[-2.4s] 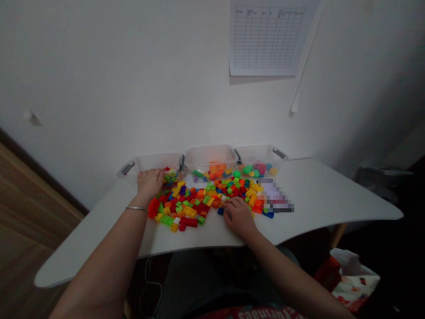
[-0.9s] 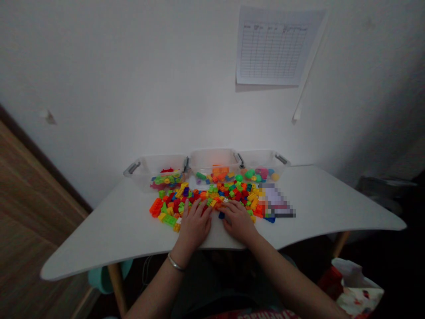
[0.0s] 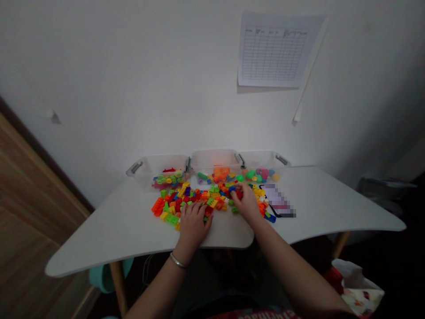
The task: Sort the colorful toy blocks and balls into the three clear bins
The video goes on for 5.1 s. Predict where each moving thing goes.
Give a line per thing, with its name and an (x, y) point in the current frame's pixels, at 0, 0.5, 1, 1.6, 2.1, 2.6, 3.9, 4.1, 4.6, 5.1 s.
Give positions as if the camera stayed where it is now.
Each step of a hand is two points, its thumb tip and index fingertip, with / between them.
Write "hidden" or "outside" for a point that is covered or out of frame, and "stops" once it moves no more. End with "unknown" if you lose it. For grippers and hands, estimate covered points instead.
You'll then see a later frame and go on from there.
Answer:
small blue block: (232, 190) (225, 161) (221, 170) hidden hidden hidden hidden hidden hidden hidden
small orange block: (224, 206) (224, 206) (224, 206) (224, 206) (224, 206) (224, 206) (229, 158) (228, 161) hidden hidden
right hand: (234, 192)/(232, 186) (226, 162)/(226, 160) (223, 163)/(225, 167) (232, 162)/(228, 159) (223, 207)/(220, 200) (224, 206)/(223, 202) (233, 160)/(226, 159) (232, 163)/(226, 163) unknown

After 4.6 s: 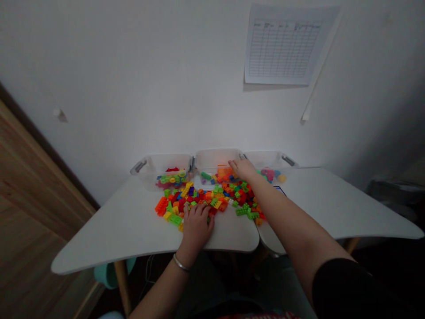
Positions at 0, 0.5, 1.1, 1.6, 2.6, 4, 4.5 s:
orange block: (224, 206) (224, 206) (224, 206) (224, 206) (223, 205) (229, 167) hidden

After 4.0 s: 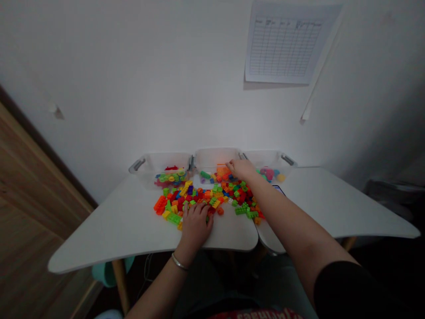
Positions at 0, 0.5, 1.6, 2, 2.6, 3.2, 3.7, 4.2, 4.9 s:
small orange square block: (220, 211) (220, 211) (221, 210) (223, 209) (240, 164) (233, 159) (230, 165) hidden hidden
right hand: (226, 163)/(231, 165) (241, 154)/(236, 153) (222, 211)/(221, 210) (222, 211)/(223, 210) (239, 165)/(237, 161) (233, 160)/(230, 158) (227, 163)/(230, 167) (230, 158)/(228, 161) (223, 203)/(218, 199)

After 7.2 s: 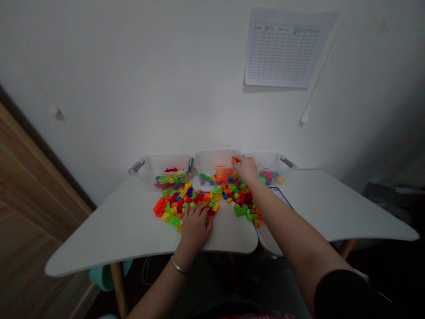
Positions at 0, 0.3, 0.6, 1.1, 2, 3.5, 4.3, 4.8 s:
orange rectangular block: (235, 160) (233, 167) (231, 170) hidden hidden hidden hidden hidden
small yellow block: (229, 200) (229, 200) (229, 200) (229, 200) (229, 200) (233, 187) (232, 168) hidden
right hand: (234, 162)/(232, 158) (233, 165)/(232, 166) (232, 165)/(231, 168) (239, 169)/(237, 163) (231, 203)/(229, 196) (230, 190)/(230, 181) (229, 165)/(233, 169) (227, 163)/(231, 168)

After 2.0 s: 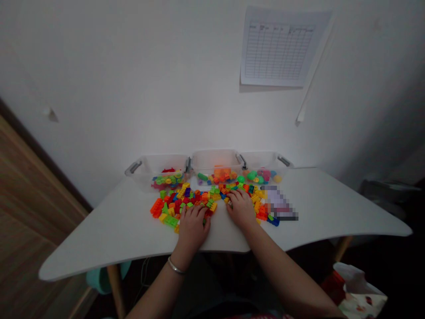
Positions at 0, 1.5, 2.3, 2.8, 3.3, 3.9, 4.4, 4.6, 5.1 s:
small yellow block: (226, 200) (230, 187) (230, 167) hidden hidden hidden hidden hidden hidden
right hand: (229, 203)/(227, 195) (228, 190)/(228, 180) (227, 164)/(230, 168) (224, 162)/(228, 167) (234, 172)/(228, 170) (217, 209)/(212, 205) (217, 211)/(218, 208) (220, 206)/(219, 203) (215, 209)/(211, 202)

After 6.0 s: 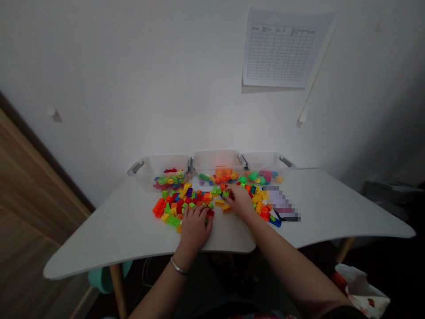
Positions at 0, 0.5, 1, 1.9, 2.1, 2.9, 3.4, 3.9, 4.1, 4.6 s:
small lime green block: (226, 194) (241, 160) (231, 167) hidden hidden hidden hidden hidden hidden hidden
long yellow block: (220, 204) (220, 204) (220, 204) (220, 204) (220, 204) (220, 209) (218, 210) (218, 214) (219, 214) (237, 162)
right hand: (226, 195)/(224, 192) (239, 162)/(236, 159) (228, 164)/(230, 169) (223, 202)/(221, 197) (222, 209)/(220, 201) (222, 209)/(219, 206) (224, 210)/(220, 207) (223, 216)/(219, 213) (220, 216)/(220, 213) (237, 166)/(233, 160)

